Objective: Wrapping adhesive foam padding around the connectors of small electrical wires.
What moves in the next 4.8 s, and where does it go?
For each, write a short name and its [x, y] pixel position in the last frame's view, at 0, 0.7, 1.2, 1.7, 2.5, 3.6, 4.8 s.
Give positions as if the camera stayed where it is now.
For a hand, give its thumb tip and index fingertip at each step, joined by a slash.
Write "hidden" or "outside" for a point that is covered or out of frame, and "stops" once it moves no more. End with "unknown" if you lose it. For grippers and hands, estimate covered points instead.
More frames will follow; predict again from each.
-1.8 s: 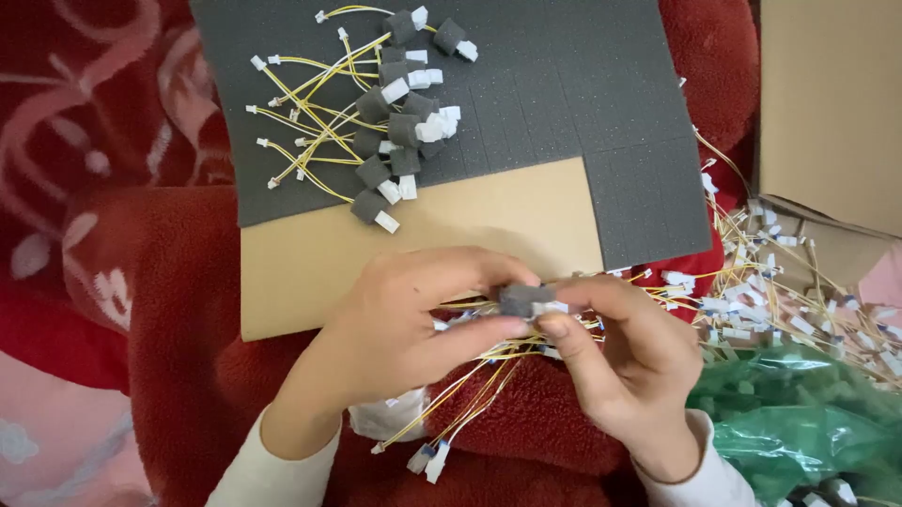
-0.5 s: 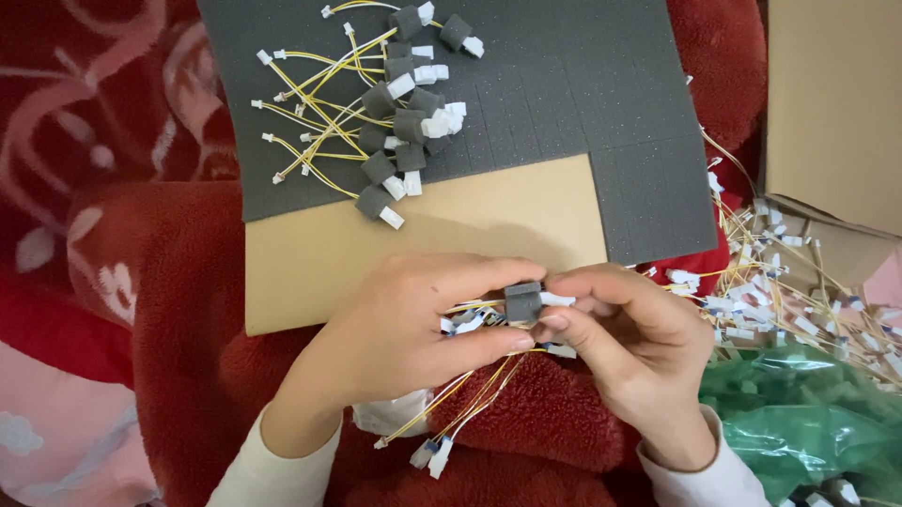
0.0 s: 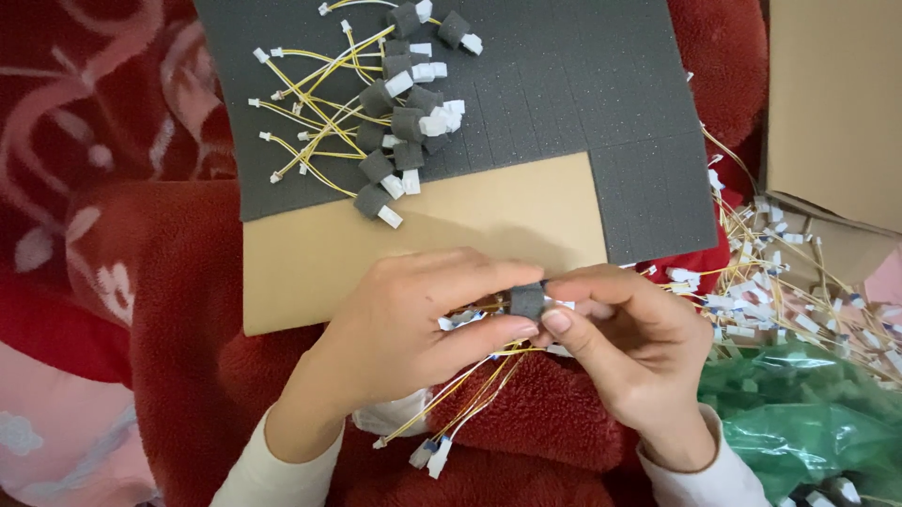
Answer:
yellow wire with foam-wrapped connector: [521, 301] [466, 211] [392, 83] stops
yellow wire with white connectors: hidden hidden [546, 286] [592, 225] [749, 137] [776, 186] [528, 218]
gray adhesive foam strip: [607, 206] [607, 206] [607, 206] [607, 206] [611, 196] [531, 222] [581, 292]
left hand: [526, 325]/[540, 284] [458, 228]/[477, 220] [502, 302]/[505, 307] [585, 263]/[564, 273] [602, 265]/[614, 245] [500, 212]/[503, 205] [569, 307]/[551, 311]
right hand: [554, 317]/[555, 296] [567, 298]/[576, 229] [735, 222]/[739, 200] [581, 348]/[550, 327] [694, 216]/[678, 219] [642, 370]/[603, 340] [602, 276]/[575, 275]

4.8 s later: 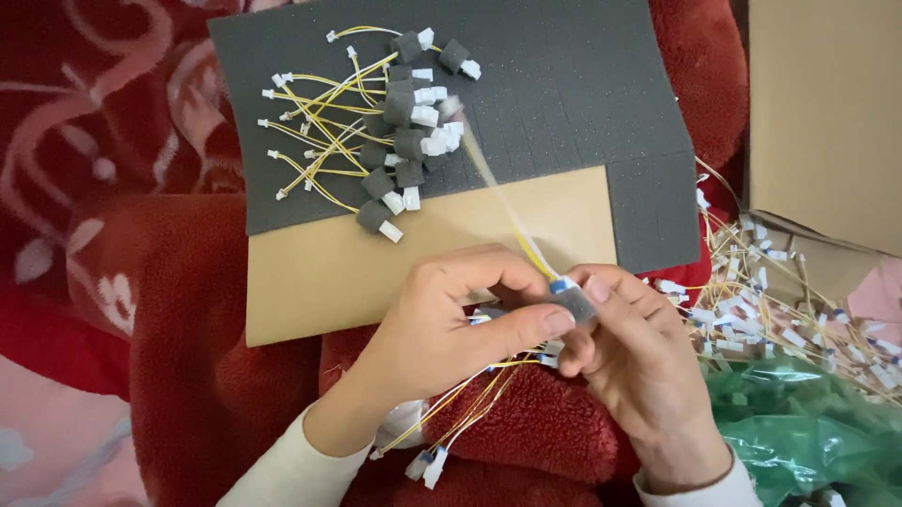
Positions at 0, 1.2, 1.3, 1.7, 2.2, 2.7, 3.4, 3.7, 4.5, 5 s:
yellow wire with white connectors: [521, 234] [519, 235] [517, 233] [517, 240] [508, 249] [503, 283] [511, 324] [513, 325] [519, 311] [514, 311]
gray adhesive foam strip: [571, 304] [565, 266] [563, 266] [559, 267] [554, 287] [549, 308] [525, 265] [529, 272] [550, 309] [547, 305]
left hand: [560, 318]/[543, 321] [563, 284]/[544, 303] [559, 284]/[541, 303] [559, 283]/[535, 302] [553, 281]/[531, 306] [542, 323]/[544, 210] [525, 274]/[486, 302] [529, 284]/[484, 306] [549, 332]/[566, 298] [549, 331]/[563, 297]
right hand: [592, 289]/[567, 288] [582, 298]/[590, 287] [580, 300]/[588, 286] [579, 302]/[586, 291] [552, 326]/[555, 307] [573, 335]/[580, 321] [528, 352]/[531, 343] [544, 336]/[554, 329] [577, 344]/[586, 302] [580, 327]/[580, 293]

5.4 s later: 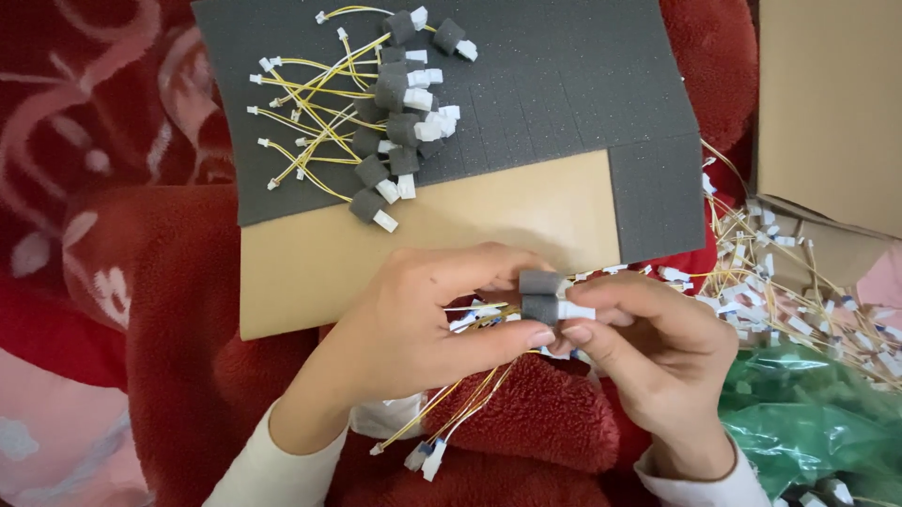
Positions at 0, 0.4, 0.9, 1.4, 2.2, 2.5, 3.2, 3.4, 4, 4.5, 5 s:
yellow wire with white connectors: [510, 307] [508, 315] [510, 313] [509, 324] [368, 173] [361, 183] stops
gray adhesive foam strip: [538, 296] [536, 304] [538, 312] [541, 329] [371, 175] [393, 200] stops
yellow wire with white connectors: hidden hidden hidden hidden [536, 344] [547, 382] [683, 176] [754, 144] [670, 113] [787, 172] [658, 168]
gray adhesive foam strip: [626, 204] [626, 204] [626, 204] [626, 204] [626, 204] [626, 204] [620, 162] [567, 129] [611, 274] [566, 221] [556, 290]
left hand: [546, 336]/[559, 296] [534, 331]/[553, 297] [537, 342]/[561, 292] [539, 334]/[532, 333] [521, 208]/[528, 198] [613, 264]/[637, 238] [597, 148]/[605, 152] [487, 161]/[495, 163] [625, 333]/[624, 330] [604, 283]/[580, 262] [537, 297]/[518, 311]
right hand: [573, 328]/[578, 298] [565, 333]/[567, 310] [566, 326]/[572, 302] [565, 327]/[555, 315] [552, 353]/[556, 344] [594, 379]/[595, 377] [695, 248]/[700, 238] [740, 228]/[739, 236] [675, 178]/[682, 191] [710, 271]/[692, 252] [645, 258]/[632, 252]

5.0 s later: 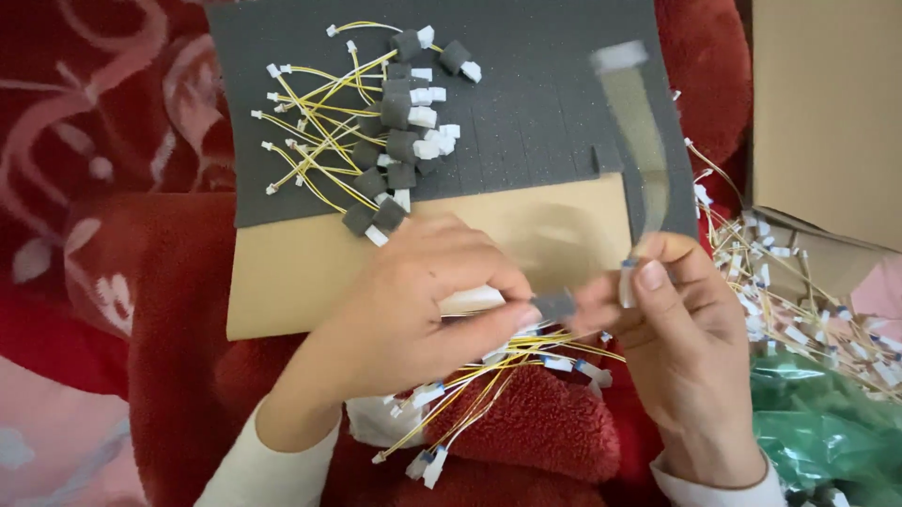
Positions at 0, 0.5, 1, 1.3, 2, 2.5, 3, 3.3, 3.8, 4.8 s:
yellow wire with white connectors: [653, 183] [513, 234] [521, 234] [523, 231] [515, 240] [518, 273] [513, 289] [535, 310] [546, 306] [524, 308]
gray adhesive foam strip: [552, 306] [581, 273] [580, 268] [579, 267] [577, 285] [572, 303] [565, 310] [552, 280] [565, 248] [558, 301]
left hand: [534, 311]/[515, 324] [571, 287]/[547, 300] [573, 283]/[560, 295] [573, 281]/[557, 296] [570, 302]/[566, 274] [565, 294]/[559, 286] [572, 384]/[554, 305] [553, 262]/[552, 263] [559, 271]/[581, 169] [561, 330]/[581, 275]
right hand: [640, 271]/[628, 265] [608, 298]/[609, 271] [602, 304]/[605, 283] [599, 306]/[607, 288] [613, 312]/[616, 304] [590, 323]/[597, 312] [579, 330]/[581, 319] [573, 340]/[564, 333] [579, 329]/[579, 320] [587, 327]/[593, 299]

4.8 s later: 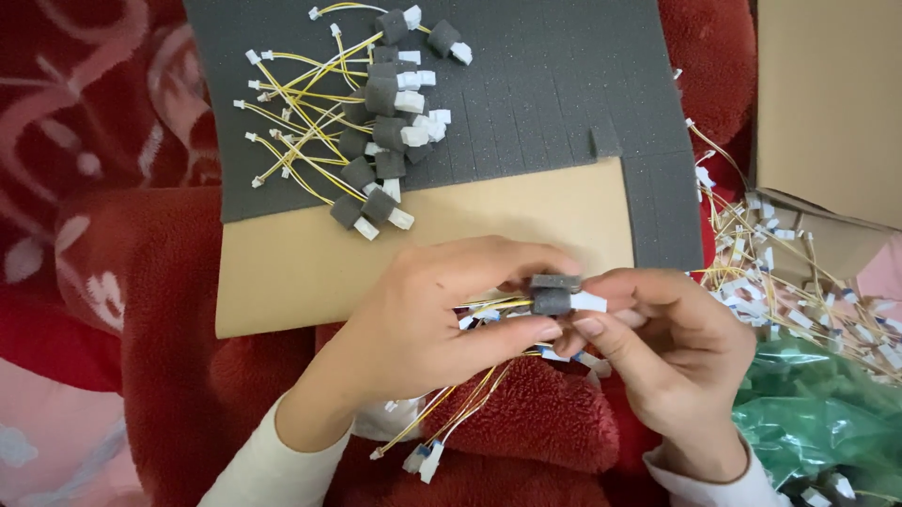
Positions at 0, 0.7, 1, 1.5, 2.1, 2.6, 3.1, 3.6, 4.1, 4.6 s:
yellow wire with white connectors: [519, 301] [511, 309] [510, 319] [511, 316] [502, 293] [361, 253] stops
gray adhesive foam strip: [552, 294] [544, 310] [545, 316] [545, 316] [528, 293] [408, 223] stops
yellow wire with white connectors: hidden hidden hidden hidden hidden hidden [506, 302] [603, 257] [677, 140] [698, 125]
long gray adhesive foam strip: hidden hidden [593, 104] [593, 104] [593, 104] [593, 104] [593, 104] [593, 104] [566, 61] [576, 74]
left hand: [554, 326]/[575, 269] [543, 340]/[565, 292] [548, 348]/[564, 302] [553, 343]/[569, 292] [532, 301]/[531, 299] [445, 317]/[447, 312] [462, 323]/[473, 312] [558, 240]/[546, 254] [522, 51]/[501, 66] [519, 128]/[521, 141]
right hand: [583, 321]/[588, 292] [576, 337]/[580, 318] [581, 344]/[596, 300] [573, 328]/[590, 313] [550, 301]/[539, 280] [584, 276]/[583, 270] [619, 254]/[620, 245] [667, 288]/[645, 272] [700, 207]/[687, 195] [709, 207]/[696, 197]

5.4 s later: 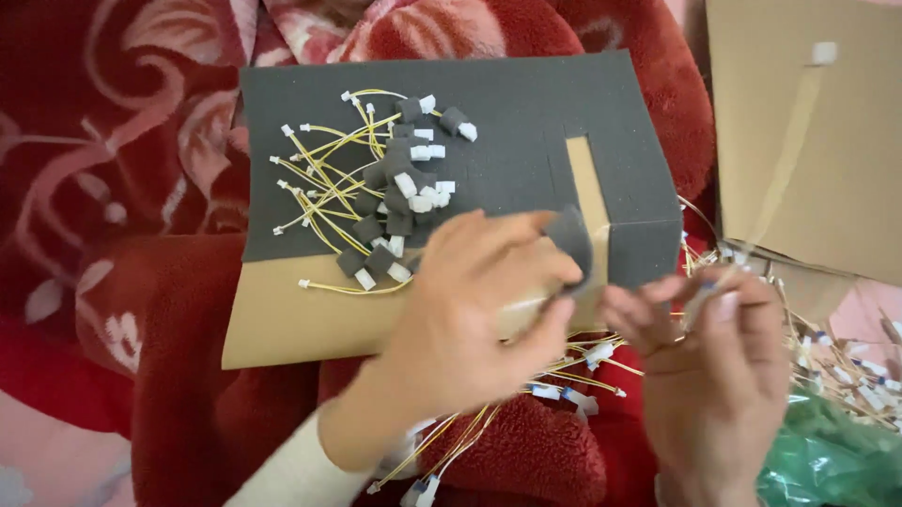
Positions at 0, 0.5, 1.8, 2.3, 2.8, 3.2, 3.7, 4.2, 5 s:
yellow wire with white connectors: [772, 197] [610, 223] [509, 300] [498, 297] [493, 290] [493, 287] [475, 297] [498, 299] [526, 327]
long gray adhesive foam strip: [571, 242] [514, 307] [484, 382] [497, 387] [500, 382] [498, 377] [485, 381] [547, 320] [551, 280]
left hand: [563, 296]/[569, 284] [538, 325]/[551, 323] [518, 324]/[505, 304] [534, 331]/[517, 265] [533, 325]/[517, 259] [532, 319]/[519, 255] [533, 310]/[537, 272] [534, 333]/[536, 257] [538, 312]/[530, 323]
right hand: [714, 305]/[704, 284] [617, 307]/[596, 294] [570, 333]/[568, 311] [566, 340]/[569, 323] [570, 337]/[570, 321] [563, 333]/[566, 319] [543, 346]/[551, 338] [579, 340]/[592, 329] [567, 342]/[568, 332]

